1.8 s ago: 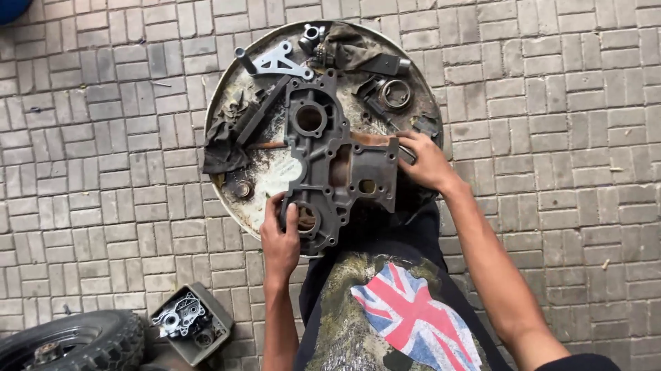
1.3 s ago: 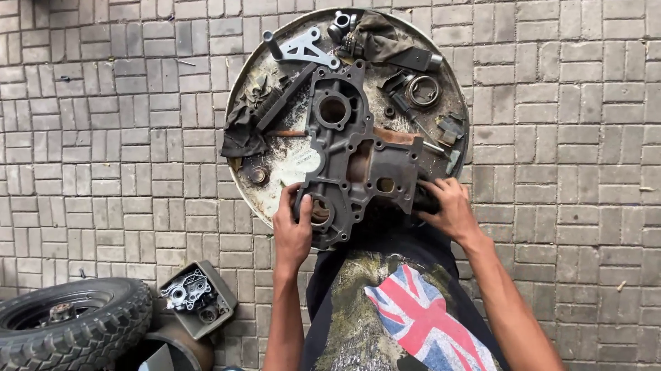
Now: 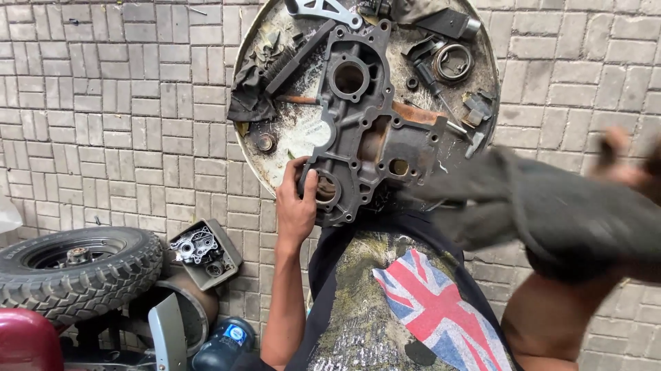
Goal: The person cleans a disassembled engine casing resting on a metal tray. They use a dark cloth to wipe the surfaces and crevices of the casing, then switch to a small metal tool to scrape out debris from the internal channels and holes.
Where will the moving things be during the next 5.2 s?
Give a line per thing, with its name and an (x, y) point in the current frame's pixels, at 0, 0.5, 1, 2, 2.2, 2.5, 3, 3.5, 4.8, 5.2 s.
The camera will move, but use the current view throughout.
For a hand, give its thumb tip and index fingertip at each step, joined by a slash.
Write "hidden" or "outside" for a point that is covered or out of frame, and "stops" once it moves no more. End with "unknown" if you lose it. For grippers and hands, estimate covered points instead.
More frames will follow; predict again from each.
dark wiping cloth: (547, 211) (476, 224) (488, 263) (407, 231) (398, 232) (403, 241) (399, 244) (396, 251) (411, 232) (387, 247)
left hand: (314, 171)/(313, 162) (332, 183)/(306, 150) (390, 257)/(411, 260) (358, 186)/(378, 205) (360, 176)/(380, 195) (389, 197)/(380, 192) (395, 198)/(381, 197) (369, 206)/(374, 208) (298, 203)/(299, 189) (312, 203)/(309, 176)
right hand: (646, 190)/(650, 144) (592, 255)/(597, 235) outside (399, 218)/(400, 216) (390, 224)/(393, 221) (381, 225)/(381, 212) (410, 208)/(405, 206) (380, 223)/(377, 210) (379, 187)/(364, 171) (358, 209)/(372, 161)

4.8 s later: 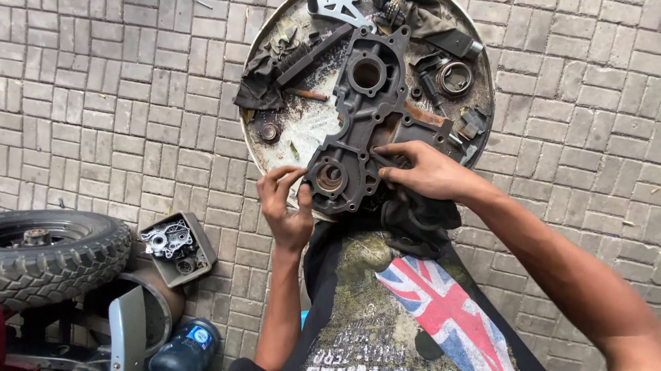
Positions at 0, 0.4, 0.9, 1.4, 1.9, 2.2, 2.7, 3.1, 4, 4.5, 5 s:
dark wiping cloth: (415, 216) (390, 233) (383, 231) (411, 249) (412, 240) (430, 241) (421, 184) (405, 188) (383, 193) (378, 212) (381, 192)
left hand: (306, 182)/(307, 169) (320, 183)/(318, 159) (316, 182)/(318, 159) (354, 165)/(373, 150) (373, 159)/(377, 173) (357, 171)/(361, 183) (436, 230)/(429, 226) (363, 210)/(369, 208) (302, 180)/(306, 158) stops
right hand: (385, 175)/(370, 160) (363, 195)/(377, 154) (379, 185)/(382, 148) (432, 194)/(398, 164) (441, 206)/(401, 179) (471, 236)/(441, 199) (406, 186)/(403, 157) (386, 170)/(379, 153) (373, 164)/(370, 141) (370, 189)/(377, 154) (364, 175)/(376, 136)

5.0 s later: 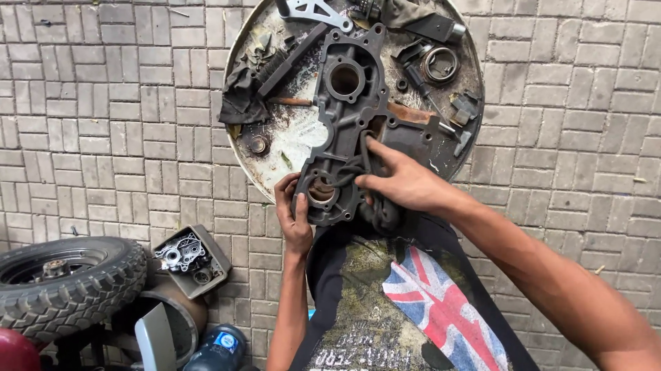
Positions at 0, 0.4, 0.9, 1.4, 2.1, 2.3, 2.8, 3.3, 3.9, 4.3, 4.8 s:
dark wiping cloth: (374, 201) (367, 227) (356, 209) (359, 221) (359, 232) (357, 229) (369, 241) (370, 237) (409, 286) (414, 287) (437, 255)
left hand: (297, 193)/(293, 175) (299, 192)/(295, 174) (297, 190)/(295, 173) (300, 192)/(294, 174) (303, 191)/(296, 176) (303, 191)/(296, 175) (300, 194)/(293, 179) (301, 195)/(295, 181) (350, 249)/(371, 213) (350, 236)/(369, 249) (413, 244)/(415, 248)
right hand: (354, 188)/(363, 143) (348, 206)/(354, 155) (345, 184)/(357, 137) (346, 187)/(357, 134) (344, 207)/(356, 149) (348, 208)/(356, 151) (356, 213)/(359, 154) (364, 210)/(359, 159) (426, 229)/(407, 258) (427, 270)/(414, 268) (461, 249)/(421, 244)

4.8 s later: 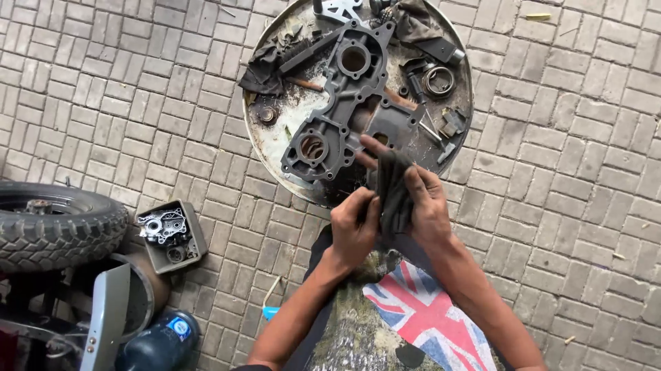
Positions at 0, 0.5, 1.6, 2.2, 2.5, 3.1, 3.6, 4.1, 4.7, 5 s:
dark wiping cloth: (393, 196) (394, 174) (374, 172) (376, 174) (374, 171) (388, 154) (404, 172) (387, 165) (393, 165) (381, 179)
left hand: (378, 196)/(379, 202) (308, 179)/(321, 173) (306, 138)/(298, 125) (310, 141)/(298, 125) (308, 141)/(297, 125) (301, 141)/(297, 125) (381, 133)/(389, 122) (342, 145)/(347, 155) (395, 181)/(394, 178) (283, 156)/(283, 147)
right hand: (410, 173)/(379, 167) (377, 150)/(370, 126) (366, 168)/(357, 133) (369, 161)/(356, 131) (364, 155)/(355, 133) (386, 133)/(378, 116) (415, 138)/(393, 146) (415, 162)/(406, 182) (375, 144)/(382, 144) (357, 154)/(365, 152)

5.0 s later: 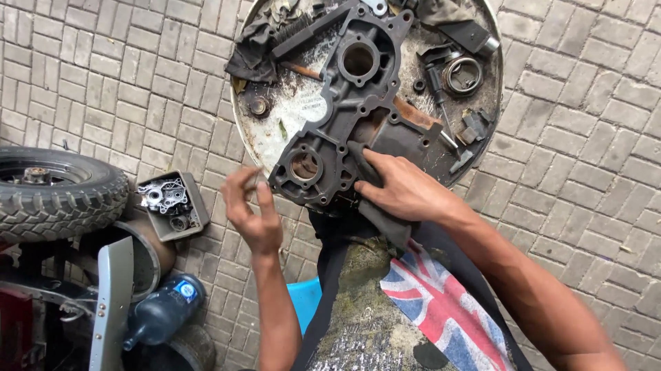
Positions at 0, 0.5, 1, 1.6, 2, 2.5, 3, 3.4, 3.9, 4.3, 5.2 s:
dark wiping cloth: (380, 211) (358, 222) (362, 202) (359, 221) (350, 218) (345, 214) (340, 206) (342, 208) (338, 207) (342, 201) (347, 202)
left hand: (266, 181)/(268, 168) (286, 163)/(283, 140) (290, 162)/(282, 140) (290, 160)/(282, 141) (291, 162)/(282, 141) (291, 170)/(279, 141) (286, 170)/(281, 140) (286, 172)/(282, 141) stops
right hand: (354, 181)/(364, 175) (350, 203)/(349, 167) (347, 182)/(350, 146) (352, 192)/(342, 174) (342, 190)/(338, 169) (333, 194)/(343, 157) (329, 205)/(342, 169) (336, 194)/(351, 165) (326, 205)/(336, 164) (333, 198)/(337, 168) (330, 195)/(338, 163)

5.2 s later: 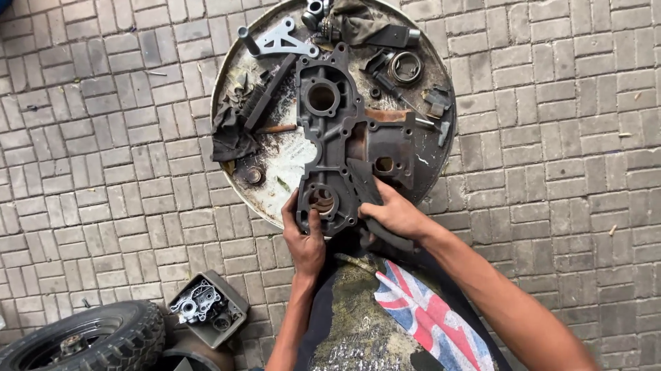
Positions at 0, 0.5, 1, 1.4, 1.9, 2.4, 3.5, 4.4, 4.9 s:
dark wiping cloth: (374, 211) (405, 199) (395, 220) (390, 220) (367, 169) (366, 177) (362, 151) (366, 144) (363, 153)
left hand: (315, 212)/(298, 192) (289, 207)/(298, 188) (361, 200)/(362, 200) (370, 219)/(368, 218) (292, 209)/(295, 203) (308, 215)/(297, 195) stops
right hand: (358, 213)/(349, 184) (413, 171)/(390, 177) (409, 195)/(385, 204) (406, 199)/(385, 198) (375, 181)/(369, 174) (376, 189)/(368, 178) (373, 157)/(368, 150) (378, 156)/(376, 150) (380, 171)/(377, 162)

